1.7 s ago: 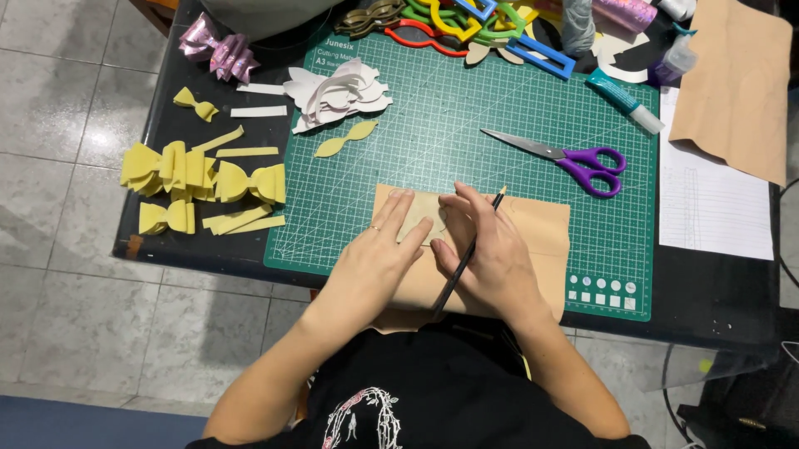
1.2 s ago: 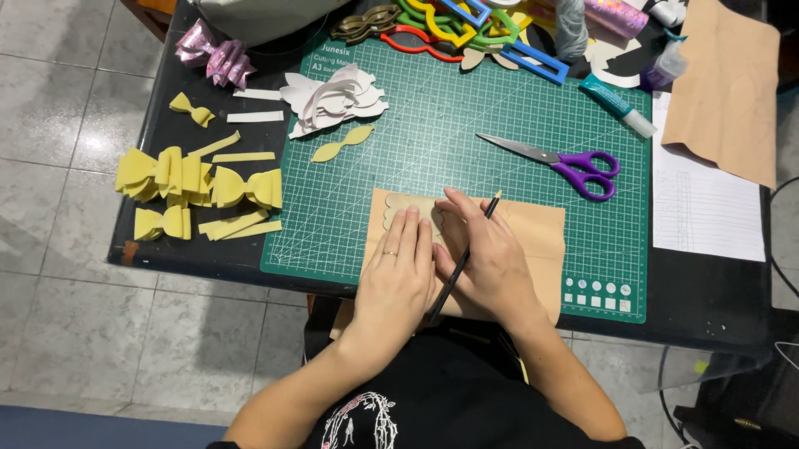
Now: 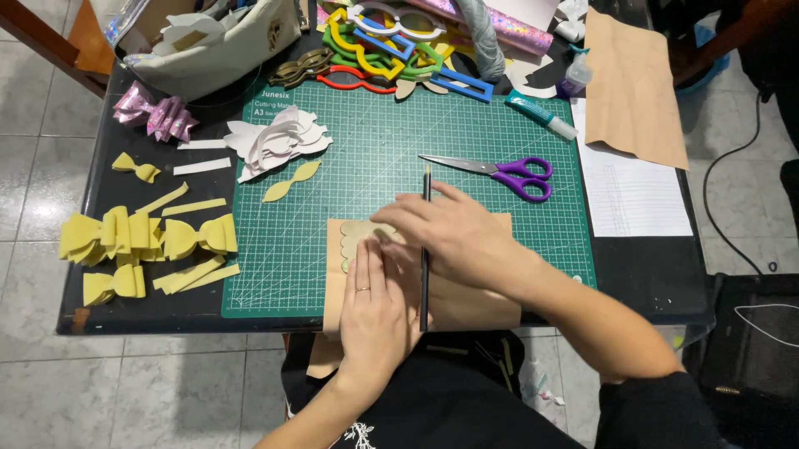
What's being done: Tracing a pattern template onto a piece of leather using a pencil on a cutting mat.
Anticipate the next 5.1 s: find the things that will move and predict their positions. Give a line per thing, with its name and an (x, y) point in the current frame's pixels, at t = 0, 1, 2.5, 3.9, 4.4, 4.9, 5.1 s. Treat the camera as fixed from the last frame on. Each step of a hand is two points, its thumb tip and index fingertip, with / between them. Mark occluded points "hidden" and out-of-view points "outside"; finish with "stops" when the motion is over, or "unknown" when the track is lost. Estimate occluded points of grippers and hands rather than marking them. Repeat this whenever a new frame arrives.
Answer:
black pencil: (424, 249) (428, 258) (416, 260) (418, 204) (395, 210) (391, 215) (392, 216)
left hand: (428, 305)/(385, 250) (429, 298)/(386, 248) (420, 293)/(382, 281) (423, 292)/(390, 276) (423, 293)/(392, 260) stops
right hand: (387, 247)/(376, 219) (404, 240)/(387, 233) (385, 256)/(373, 239) (376, 236)/(389, 217) (361, 242)/(371, 227) (358, 247)/(369, 236) (358, 247)/(370, 237)

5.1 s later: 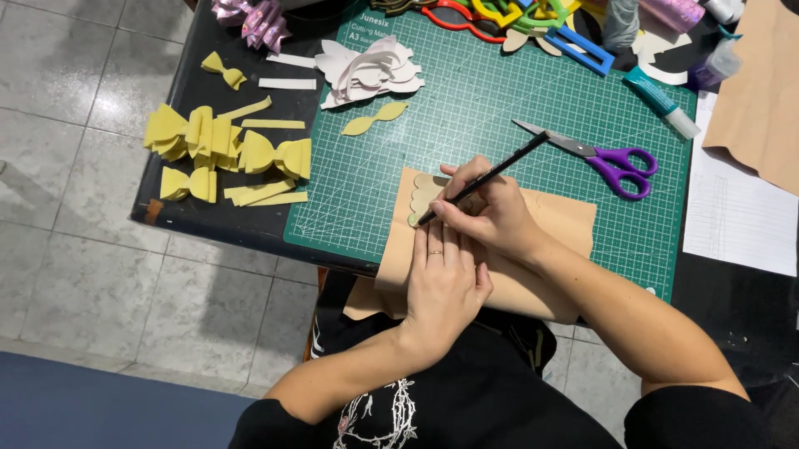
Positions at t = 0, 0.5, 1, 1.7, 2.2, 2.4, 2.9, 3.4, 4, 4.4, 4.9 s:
black pencil: (481, 180) (480, 181) (481, 182) (487, 177) (490, 173) (485, 168) (482, 169) (487, 167) (486, 165) (487, 165) (496, 161)
left hand: (482, 266)/(459, 232) (483, 266)/(459, 229) (484, 268)/(460, 234) (485, 265)/(459, 241) (484, 265)/(459, 232) (483, 266)/(460, 230) (483, 269)/(461, 226) (484, 269)/(458, 227) (482, 269)/(460, 221) stops
right hand: (437, 204)/(452, 196) (434, 205)/(449, 198) (438, 204)/(454, 195) (440, 194)/(457, 187) (441, 190)/(458, 185) (435, 188)/(453, 182) (434, 188)/(450, 182) (440, 182)/(455, 179) (439, 180)/(454, 176) (439, 179)/(455, 174) (447, 173)/(464, 169)

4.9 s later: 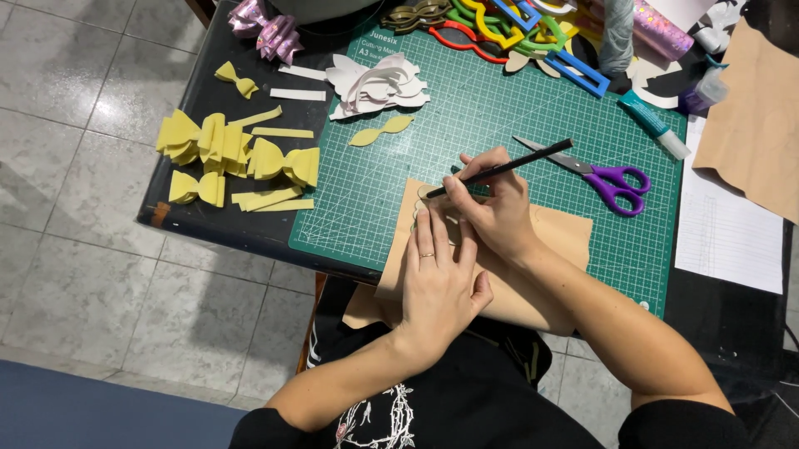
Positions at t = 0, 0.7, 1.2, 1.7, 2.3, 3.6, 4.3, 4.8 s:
black pencil: (497, 170) (493, 168) (494, 168) (499, 169) (505, 171) (522, 178) (568, 164) (541, 207)
left hand: (482, 277)/(462, 222) (484, 277)/(464, 221) (487, 279)/(464, 223) (490, 279)/(465, 221) (490, 278)/(466, 221) (492, 278)/(468, 222) (455, 231)/(464, 217) (463, 236)/(469, 232)
right hand: (449, 180)/(466, 177) (448, 177)/(465, 174) (448, 177)/(466, 172) (451, 176)/(471, 170) (457, 174)/(476, 173) (473, 173)/(489, 179) (520, 159)/(539, 145) (483, 231)/(496, 223)

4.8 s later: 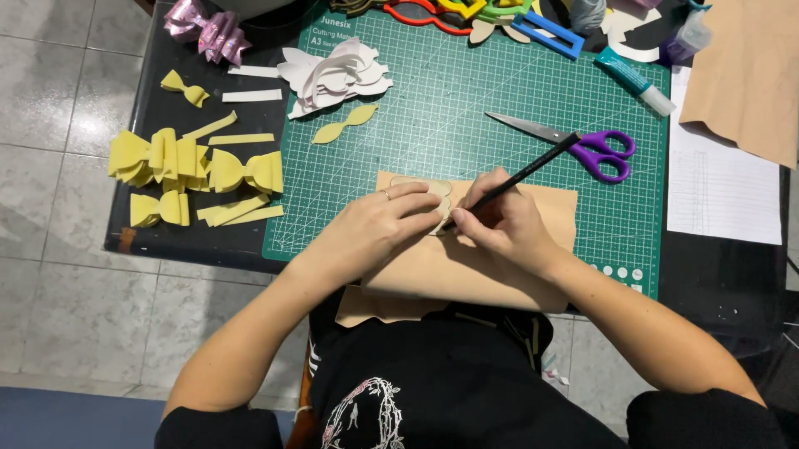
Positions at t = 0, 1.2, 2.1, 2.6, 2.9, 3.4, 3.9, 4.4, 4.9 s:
black pencil: (511, 182) (510, 178) (516, 172) (512, 172) (513, 168) (517, 165) (502, 158) (512, 154) (511, 153)
right hand: (453, 215)/(466, 205) (456, 208)/(470, 202) (461, 195)/(475, 193) (457, 196)/(472, 193) (459, 190)/(474, 188) (463, 185)/(476, 184) (454, 186)/(468, 180) (463, 177)/(476, 175) (458, 175)/(475, 171)

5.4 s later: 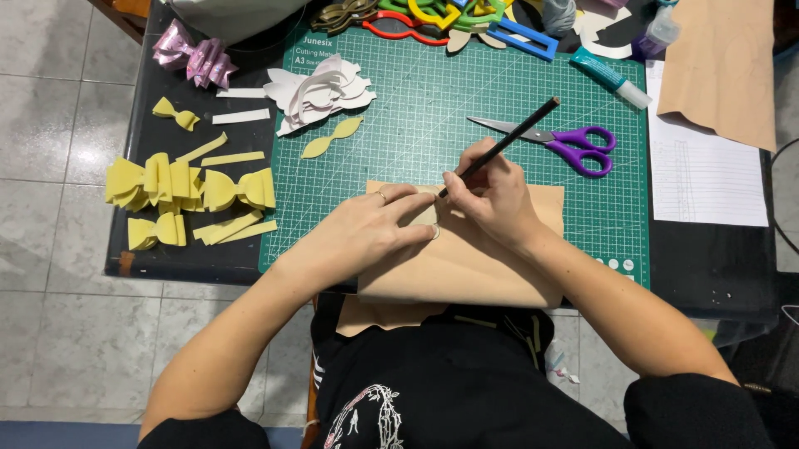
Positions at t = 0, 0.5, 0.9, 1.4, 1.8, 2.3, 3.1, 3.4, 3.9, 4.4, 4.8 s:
black pencil: (497, 150) (504, 145) (506, 142) (501, 147) (531, 147) (474, 226) (468, 227) (483, 216) (504, 203) (508, 204) (551, 317)
left hand: (422, 235)/(423, 232) (421, 233)/(427, 230) (419, 234)/(428, 231) (419, 234)/(429, 232) (411, 236)/(428, 233) (400, 233)/(427, 230) (400, 233)/(425, 232) (401, 231)/(429, 230) (392, 228)/(426, 233) (398, 235)/(424, 227) (397, 237)/(408, 211)
right hand: (445, 177)/(460, 172) (455, 168)/(469, 167) (456, 164)/(469, 163) (449, 166)/(464, 161) (465, 166)/(482, 153) (422, 236)/(434, 224) (415, 239)/(427, 231) (431, 230)/(445, 222) (453, 223)/(465, 215) (455, 223)/(467, 216) (520, 312)/(532, 297)

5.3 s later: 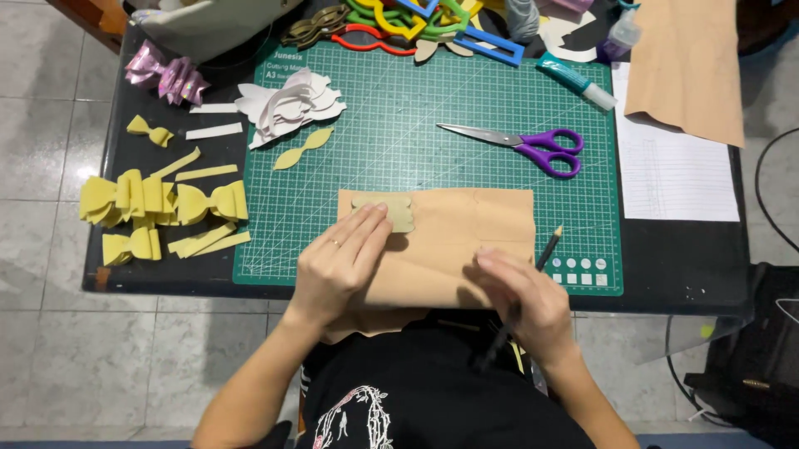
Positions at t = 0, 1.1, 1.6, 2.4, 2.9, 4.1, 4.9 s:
black pencil: (521, 299) (550, 264) (579, 288) (631, 279) (566, 260) (579, 265) (574, 265)
beige scalloped pattern template: (382, 215) (452, 270) (531, 251) (584, 234) (515, 238) (512, 229) (512, 228)
tan leather sheet: (436, 249) (436, 249) (446, 247) (444, 228) stops
left hand: (378, 224)/(388, 222) (445, 285)/(449, 282) (466, 252)/(448, 185) (481, 174)/(459, 169) (477, 176)/(478, 173) (497, 253)/(503, 238) (492, 246)/(498, 235)
right hand: (479, 282)/(485, 260) (514, 249)/(505, 221) (539, 263)/(563, 220) (598, 242)/(632, 219) (525, 244)/(532, 223) (527, 263)/(533, 236) (539, 243)/(529, 238)

